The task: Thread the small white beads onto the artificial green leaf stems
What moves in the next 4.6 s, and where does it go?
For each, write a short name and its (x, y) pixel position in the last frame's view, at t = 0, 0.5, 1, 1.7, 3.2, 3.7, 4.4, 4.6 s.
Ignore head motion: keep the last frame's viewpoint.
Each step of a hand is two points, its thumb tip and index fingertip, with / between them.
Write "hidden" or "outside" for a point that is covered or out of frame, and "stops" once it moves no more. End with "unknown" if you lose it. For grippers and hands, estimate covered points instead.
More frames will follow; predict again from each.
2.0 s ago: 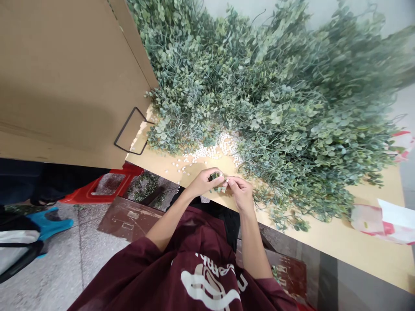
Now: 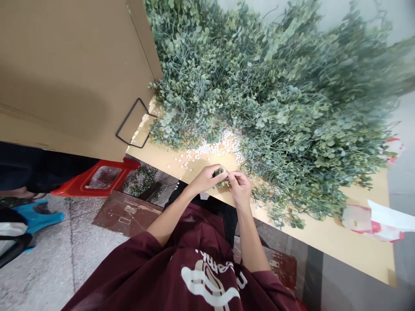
green artificial leaf sprig: (220, 177) (206, 167) (210, 168) (221, 173) stops
left hand: (228, 174)/(225, 177) (210, 159)/(208, 163) (215, 162)/(212, 164) (228, 178)/(224, 174) (227, 175)/(224, 177) stops
right hand: (231, 175)/(229, 175) (222, 168)/(220, 167) (220, 176)/(218, 169) (232, 175)/(230, 174) (233, 178)/(228, 178) stops

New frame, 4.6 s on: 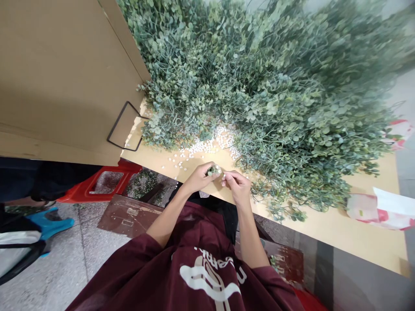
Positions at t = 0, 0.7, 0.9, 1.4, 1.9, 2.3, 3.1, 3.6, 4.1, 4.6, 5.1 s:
right hand: (227, 176)/(223, 174) (226, 175)/(224, 175) (225, 175)/(224, 176) (224, 175)/(225, 178) (226, 174)/(225, 176) (224, 176)/(226, 181) (223, 178)/(225, 182) (224, 176)/(224, 177) (226, 174)/(223, 172) stops

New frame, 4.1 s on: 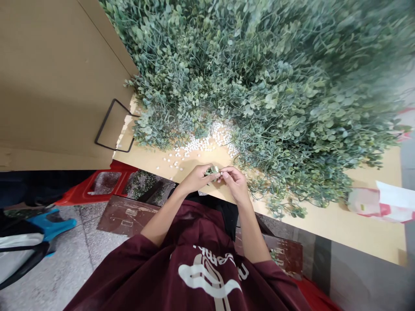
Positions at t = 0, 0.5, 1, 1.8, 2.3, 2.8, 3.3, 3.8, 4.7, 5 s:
green artificial leaf sprig: (212, 171) (211, 172) (211, 172) (211, 170) (212, 171) (211, 198) (213, 204) hidden hidden hidden
left hand: (221, 174)/(216, 178) (219, 174)/(217, 177) (219, 174)/(216, 177) (220, 172)/(214, 176) (219, 173)/(214, 176) (216, 202)/(222, 194) (210, 210)/(214, 197) (199, 148)/(212, 143) (211, 163)/(221, 155) (208, 164)/(211, 159)
right hand: (224, 173)/(221, 172) (223, 174)/(220, 172) (222, 175)/(219, 173) (222, 173)/(220, 171) (220, 175)/(219, 175) (230, 172)/(223, 169) (230, 172)/(223, 170) (220, 169)/(215, 161) (221, 161)/(218, 159) (221, 160)/(219, 162)

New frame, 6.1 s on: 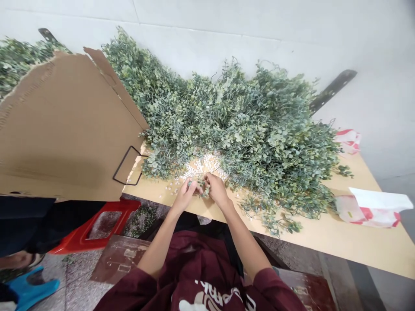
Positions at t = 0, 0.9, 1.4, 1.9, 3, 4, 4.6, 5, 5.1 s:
green artificial leaf sprig: (202, 187) (200, 191) (200, 195) stops
left hand: (196, 181)/(196, 186) (200, 183)/(198, 192) (202, 183)/(202, 191) (204, 187)/(205, 195) stops

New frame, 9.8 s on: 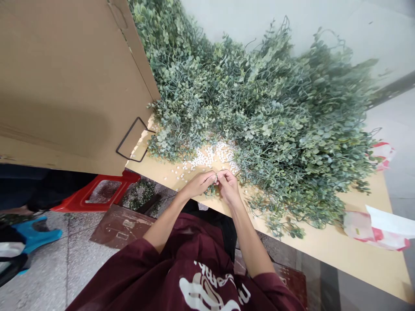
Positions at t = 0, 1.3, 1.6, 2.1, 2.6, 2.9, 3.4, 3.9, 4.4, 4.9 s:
left hand: (217, 176)/(216, 184) (216, 176)/(215, 183) (216, 175)/(215, 184) (216, 176)/(215, 183) (216, 176)/(215, 184) (216, 176)/(214, 184) (215, 174)/(215, 183) (214, 174)/(213, 184) (211, 170)/(210, 179) (215, 178)/(211, 180)
right hand: (219, 174)/(218, 178) (218, 174)/(218, 178) (217, 174)/(217, 178) (218, 174)/(217, 178) (218, 174)/(217, 177) (217, 174)/(217, 178) (219, 173)/(218, 176) (216, 176)/(215, 177) (220, 178)/(215, 170) (221, 168)/(220, 169)

